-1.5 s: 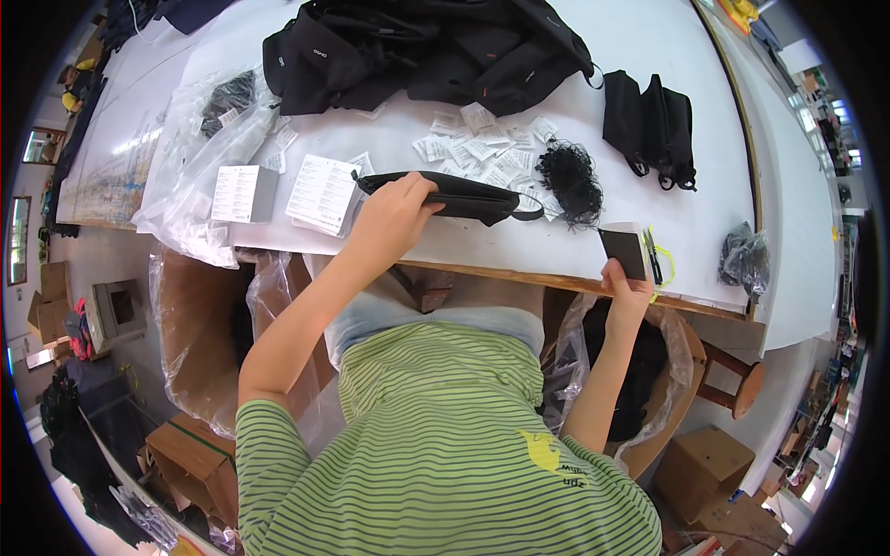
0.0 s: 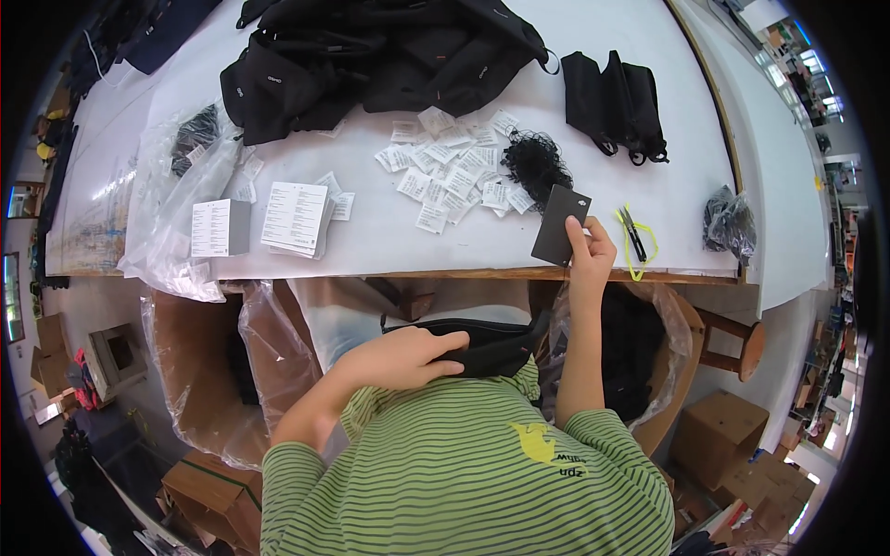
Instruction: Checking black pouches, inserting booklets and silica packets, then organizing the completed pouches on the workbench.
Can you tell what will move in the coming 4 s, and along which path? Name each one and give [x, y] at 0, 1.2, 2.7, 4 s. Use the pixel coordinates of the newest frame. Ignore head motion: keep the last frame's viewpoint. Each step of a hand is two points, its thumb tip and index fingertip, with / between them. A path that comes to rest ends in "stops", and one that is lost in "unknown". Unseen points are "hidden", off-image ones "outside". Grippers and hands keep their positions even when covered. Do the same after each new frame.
black zippered pouch: [473, 347] [469, 235] [466, 235] [388, 231]
left hand: [461, 370]/[453, 355] [469, 260]/[469, 238] [452, 226]/[445, 198] [382, 245]/[400, 226]
right hand: [571, 219]/[565, 214] [491, 248]/[497, 238] [502, 258]/[509, 249] [511, 233]/[484, 251]

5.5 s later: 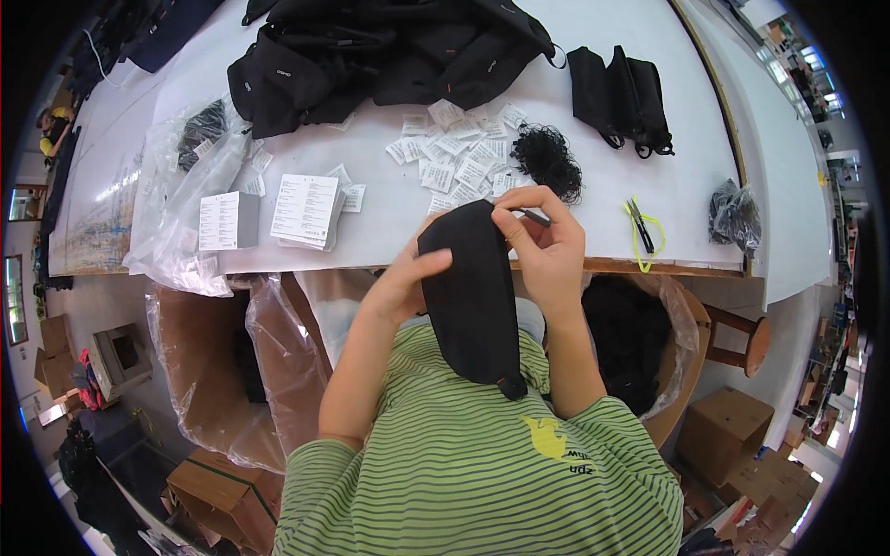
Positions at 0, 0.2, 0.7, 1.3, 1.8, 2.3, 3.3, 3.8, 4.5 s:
black zippered pouch: [470, 292] [464, 318] [410, 263] [436, 223] [471, 226] [486, 234] [461, 238] [493, 250] [496, 281]
left hand: [449, 256]/[462, 222] [461, 242]/[466, 234] [371, 165]/[392, 168] [354, 166]/[370, 163] [384, 200]/[406, 193] [426, 228]/[427, 208] [398, 234]/[386, 222] [446, 233]/[438, 219] [440, 260]/[433, 246]
right hand: [495, 215]/[502, 208] [478, 243]/[486, 233] [453, 333]/[456, 323] [571, 246]/[596, 206] [522, 272]/[529, 241] [552, 238]/[552, 218] [557, 240]/[553, 219] [562, 253]/[552, 221] [643, 121]/[655, 120]

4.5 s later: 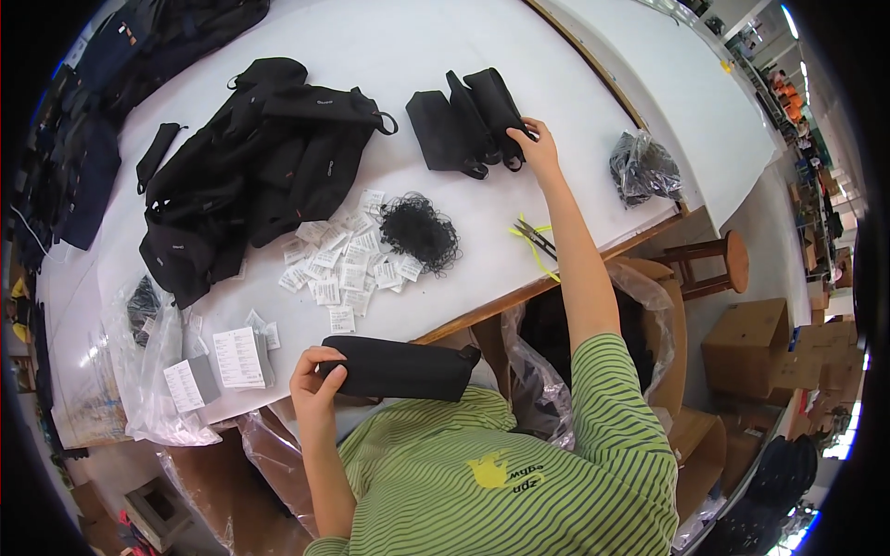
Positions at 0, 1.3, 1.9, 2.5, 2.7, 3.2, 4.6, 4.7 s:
black zippered pouch: [399, 370] [401, 368] [402, 368] [311, 336] stops
black zippered pouch: [496, 111] [492, 112] [484, 106] [395, 186] [324, 294] [332, 394] [323, 418] [324, 417]
left hand: [346, 370]/[336, 361] [351, 366]/[342, 356] [350, 365]/[343, 356] [277, 334]/[254, 324] [278, 333]/[258, 322] [331, 419]/[307, 378] [334, 443]/[307, 407] [334, 441]/[305, 405]
right hand: [506, 129]/[521, 119] [504, 133]/[516, 120] [481, 132]/[504, 111] [420, 226]/[435, 175] [372, 327]/[351, 272] [357, 422]/[311, 382] [356, 439]/[332, 405] [356, 435]/[329, 405]

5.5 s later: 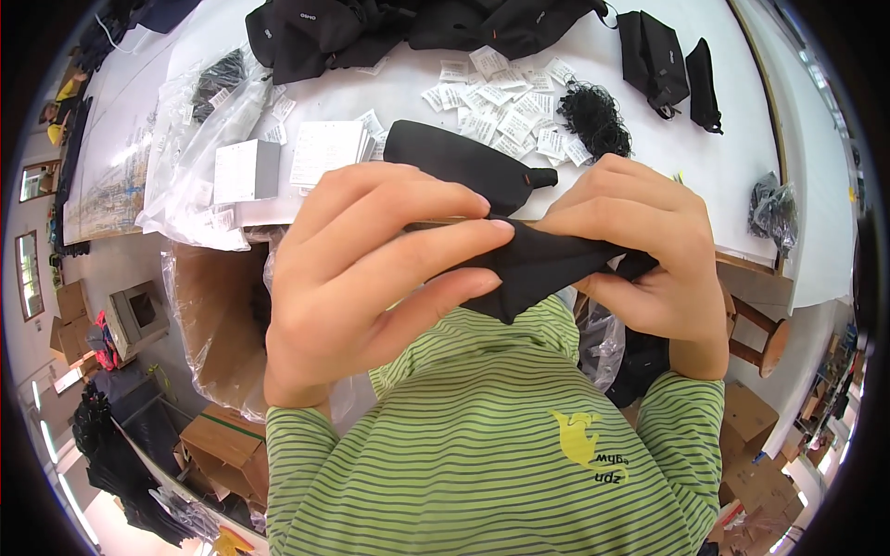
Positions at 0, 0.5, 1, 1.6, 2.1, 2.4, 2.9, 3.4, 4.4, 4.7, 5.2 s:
black zippered pouch: [528, 264] [525, 249] [532, 244] [521, 225] [522, 219] [511, 229] [516, 242] [528, 268] [531, 289] [533, 289] [525, 265]
left hand: [475, 286]/[474, 225] [493, 287]/[499, 204] [493, 263]/[508, 211] [496, 226]/[491, 192] [472, 214]/[476, 194] [464, 232]/[471, 214] [471, 231]/[476, 219] [472, 243]/[477, 232] [470, 273]/[477, 259] [471, 269]/[482, 253] [454, 246]/[450, 238]
right hand: [576, 280]/[556, 231] [573, 264]/[545, 222] [545, 280]/[537, 221] [548, 225]/[536, 194] [536, 221]/[529, 191] [527, 232]/[520, 206] [533, 236]/[527, 211] [529, 257]/[521, 225] [536, 280]/[525, 248] [532, 276]/[520, 244] [542, 268]/[524, 226]

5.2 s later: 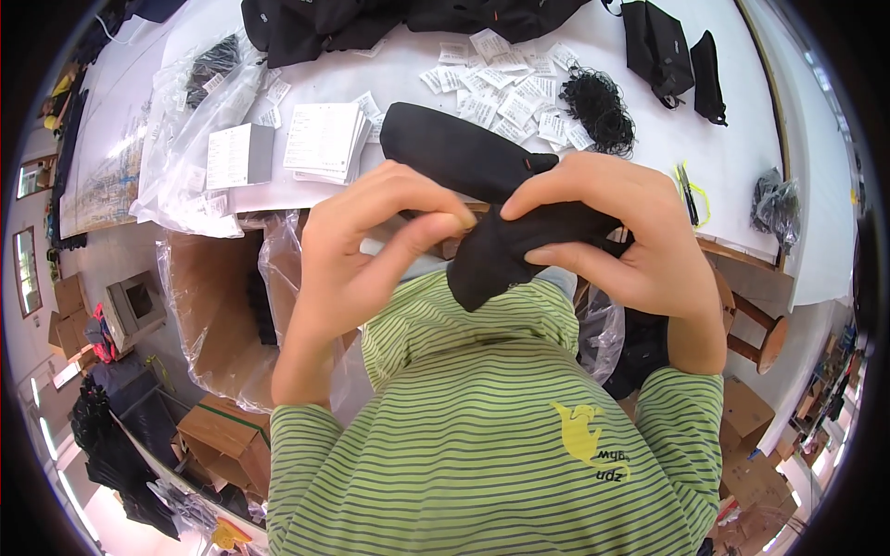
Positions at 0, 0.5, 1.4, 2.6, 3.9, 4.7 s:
black zippered pouch: [455, 150] [455, 150] [455, 150] [455, 150] [447, 152] [762, 91]
black zippered pouch: [526, 247] [527, 256] [605, 231] [693, 59] [702, 71] [702, 71]
left hand: [450, 229]/[445, 221] [526, 245]/[538, 195] [563, 248]/[590, 179] outside/[575, 523] [441, 241]/[439, 269] [444, 262]/[448, 276]
right hand: [543, 252]/[524, 208] [556, 232]/[566, 199] [655, 185]/[634, 173] [678, 63]/[690, 52] [483, 205]/[484, 139] [770, 123]/[755, 116]

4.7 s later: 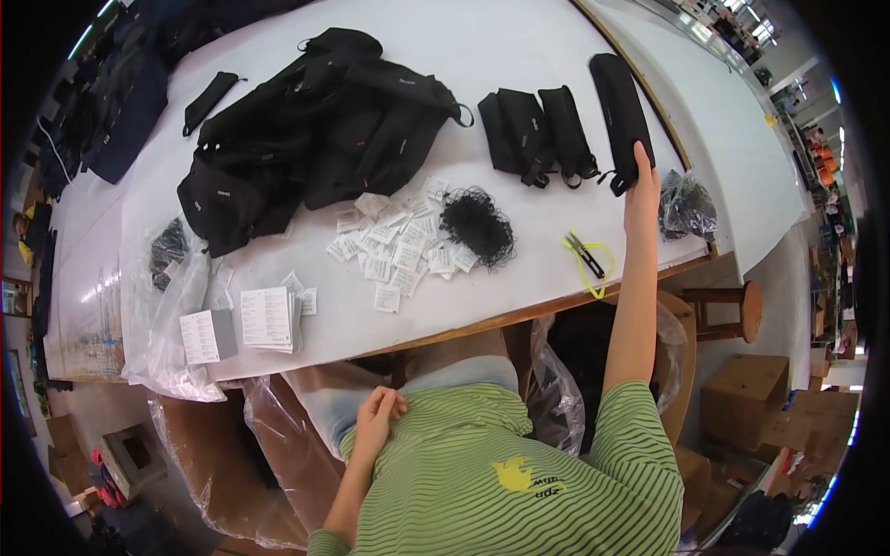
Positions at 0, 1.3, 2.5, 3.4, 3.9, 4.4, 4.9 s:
black zippered pouch: [622, 117] [586, 133] stops
printed leaflet with black card: hidden [274, 310] [314, 346] [368, 356] [369, 352] [378, 360] [396, 397]
white silica packet: hidden hidden hidden [429, 297] [399, 333] [409, 339] hidden
black tag string: hidden hidden [432, 214] [423, 316] [411, 331] stops
left hand: [394, 392]/[401, 402] [270, 313]/[242, 299] [302, 340]/[289, 330] [389, 357]/[351, 335] [381, 348]/[369, 334] [386, 354]/[381, 345] [385, 371]/[394, 367]
right hand: [637, 144]/[626, 143] [447, 190]/[456, 187] [436, 215]/[443, 212] [429, 320]/[432, 309] [409, 338]/[415, 337] [400, 342]/[401, 336] [408, 369]/[407, 362]

